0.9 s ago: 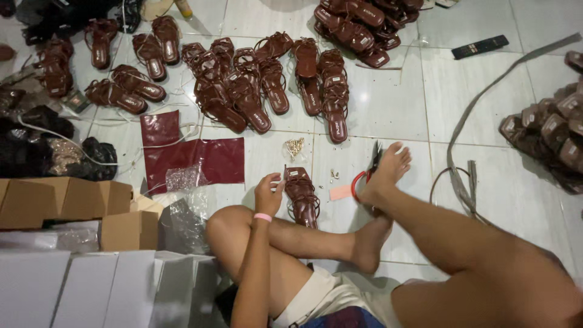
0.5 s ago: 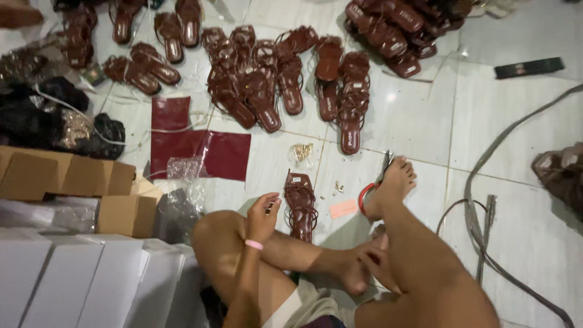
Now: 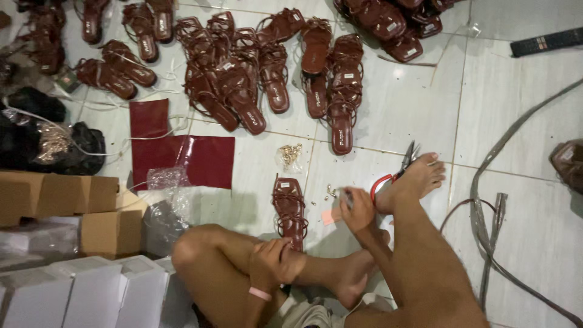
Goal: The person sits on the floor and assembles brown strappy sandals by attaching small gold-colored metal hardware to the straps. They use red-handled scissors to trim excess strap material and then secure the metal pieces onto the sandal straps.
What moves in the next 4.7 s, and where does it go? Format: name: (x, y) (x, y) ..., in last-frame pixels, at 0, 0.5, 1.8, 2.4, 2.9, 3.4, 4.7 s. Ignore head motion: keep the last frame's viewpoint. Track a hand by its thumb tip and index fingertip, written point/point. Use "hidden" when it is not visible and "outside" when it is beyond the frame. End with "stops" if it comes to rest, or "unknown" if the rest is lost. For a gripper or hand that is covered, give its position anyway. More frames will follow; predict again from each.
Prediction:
small gold metal end cap: hidden hidden hidden hidden hidden (232, 223) (273, 219)
left hand: (288, 247)/(289, 238) (289, 247)/(291, 237) (316, 216)/(318, 214) (326, 230)/(322, 219) (302, 232)/(306, 225) (241, 214)/(242, 209) (267, 216)/(268, 212)
right hand: (343, 199)/(346, 189) (345, 155)/(349, 156) (345, 222)/(347, 215) (338, 236)/(339, 231) (329, 244)/(332, 238) (293, 244)/(294, 240) (283, 223)/(281, 222)

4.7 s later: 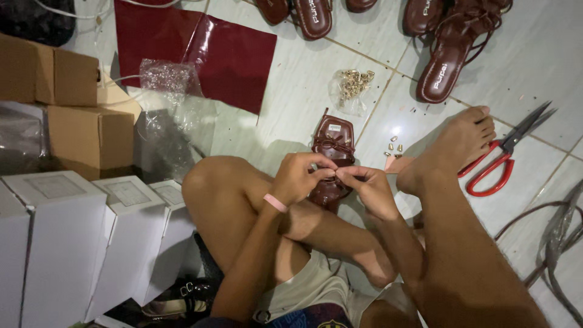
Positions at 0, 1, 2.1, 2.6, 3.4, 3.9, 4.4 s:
left hand: (334, 170)/(335, 163) (330, 174)/(331, 169) (324, 179)/(332, 177) (328, 177)/(329, 172) (325, 175)/(327, 171) (330, 176)/(332, 172) (326, 174)/(331, 166)
right hand: (342, 175)/(338, 172) (333, 185)/(332, 179) (334, 189)/(330, 184) (335, 186)/(331, 182) (332, 185)/(332, 177) (332, 185)/(335, 180) (332, 185)/(335, 182)

